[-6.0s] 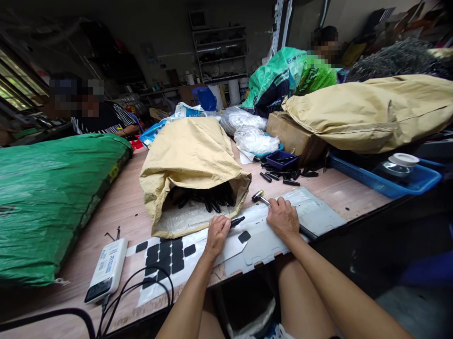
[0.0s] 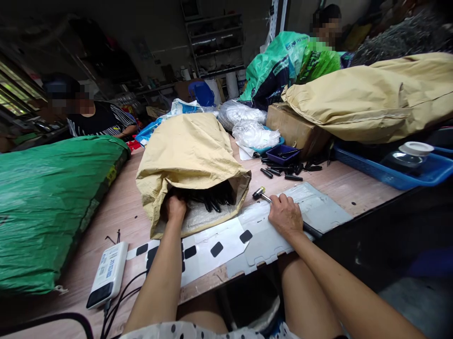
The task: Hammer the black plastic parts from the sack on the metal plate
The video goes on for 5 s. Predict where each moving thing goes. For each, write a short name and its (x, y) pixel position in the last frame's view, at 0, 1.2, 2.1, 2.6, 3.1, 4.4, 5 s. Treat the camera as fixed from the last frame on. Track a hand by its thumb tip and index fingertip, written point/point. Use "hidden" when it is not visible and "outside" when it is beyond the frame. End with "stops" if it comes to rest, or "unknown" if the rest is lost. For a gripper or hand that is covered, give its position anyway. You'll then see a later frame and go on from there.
black plastic part: hidden (228, 226) (238, 241) (236, 243) (240, 248) (221, 233) (232, 226)
right hand: (273, 204)/(272, 201) (273, 204)/(272, 201) (243, 246)/(241, 245) (244, 258)/(237, 247) (242, 250)/(237, 249) (270, 217)/(268, 208) (307, 282)/(305, 276)

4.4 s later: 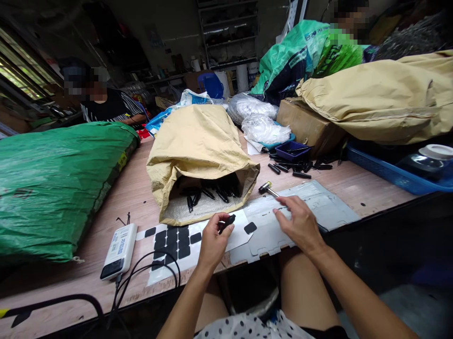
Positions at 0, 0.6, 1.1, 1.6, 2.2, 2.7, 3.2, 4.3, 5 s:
black plastic part: (226, 222) (237, 218) stops
right hand: (276, 211)/(274, 202) (307, 276)/(306, 270) (311, 271)/(315, 269) (329, 278)/(337, 285) (276, 199)/(278, 194) stops

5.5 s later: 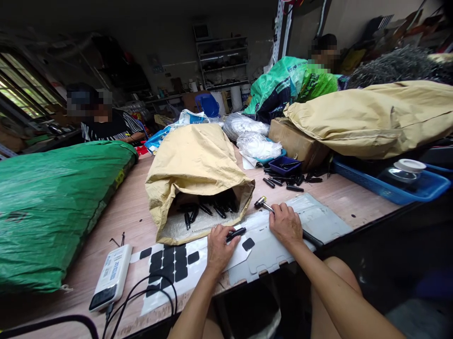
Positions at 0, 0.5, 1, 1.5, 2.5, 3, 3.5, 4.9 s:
small hammer with black handle: (289, 223) (289, 223) (288, 221) (272, 255) (290, 221) stops
black plastic part: (236, 233) (236, 233) (236, 233) (235, 236) (236, 235) (279, 317) hidden hidden
black plastic part: (187, 220) (187, 220) (187, 220) (187, 220) (187, 220) (187, 220) (187, 220) (238, 233)
left hand: (237, 237)/(236, 232) (237, 237)/(235, 230) (238, 237)/(237, 233) (238, 238)/(238, 234) (239, 239)/(237, 235) (274, 315)/(272, 309) unknown
right hand: (272, 213)/(273, 211) (273, 213)/(273, 211) (276, 214)/(272, 205) (258, 245)/(245, 232) (274, 210)/(270, 204) stops

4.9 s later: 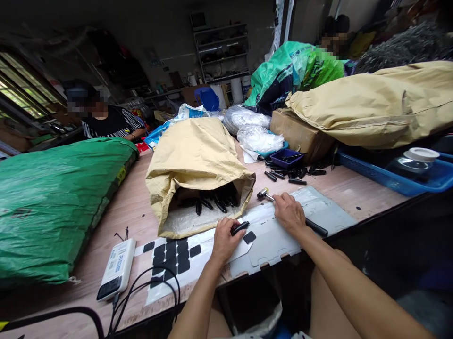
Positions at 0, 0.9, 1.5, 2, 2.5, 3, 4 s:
small hammer with black handle: (292, 213) (282, 251) (291, 212) stops
left hand: (243, 231)/(241, 227) (243, 232)/(241, 229) (241, 228)/(241, 229) (236, 222)/(238, 234) (239, 223)/(239, 235) (240, 224)/(240, 234) (277, 311)/(273, 308)
right hand: (276, 204)/(274, 200) (264, 236)/(251, 224) (274, 201)/(270, 196) (270, 201)/(271, 198) stops

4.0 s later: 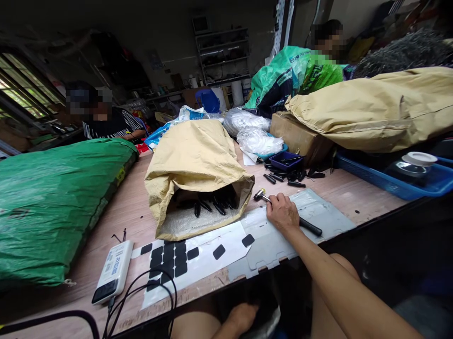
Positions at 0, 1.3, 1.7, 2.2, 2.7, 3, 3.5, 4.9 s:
small hammer with black handle: (288, 214) (288, 214) (288, 214) (289, 214) (289, 214) (289, 214) (289, 214) (270, 252)
black plastic part: (197, 209) (240, 229) (240, 229) (240, 229) (241, 229) (241, 229) (241, 229) (237, 230)
left hand: (275, 315)/(271, 313) (238, 233)/(237, 229) stops
right hand: (270, 203)/(271, 202) (270, 203)/(271, 202) (269, 203)/(271, 202) (270, 203)/(271, 201) (270, 203)/(271, 201) (269, 203)/(271, 201) (270, 203)/(271, 201) (255, 237)/(245, 226)

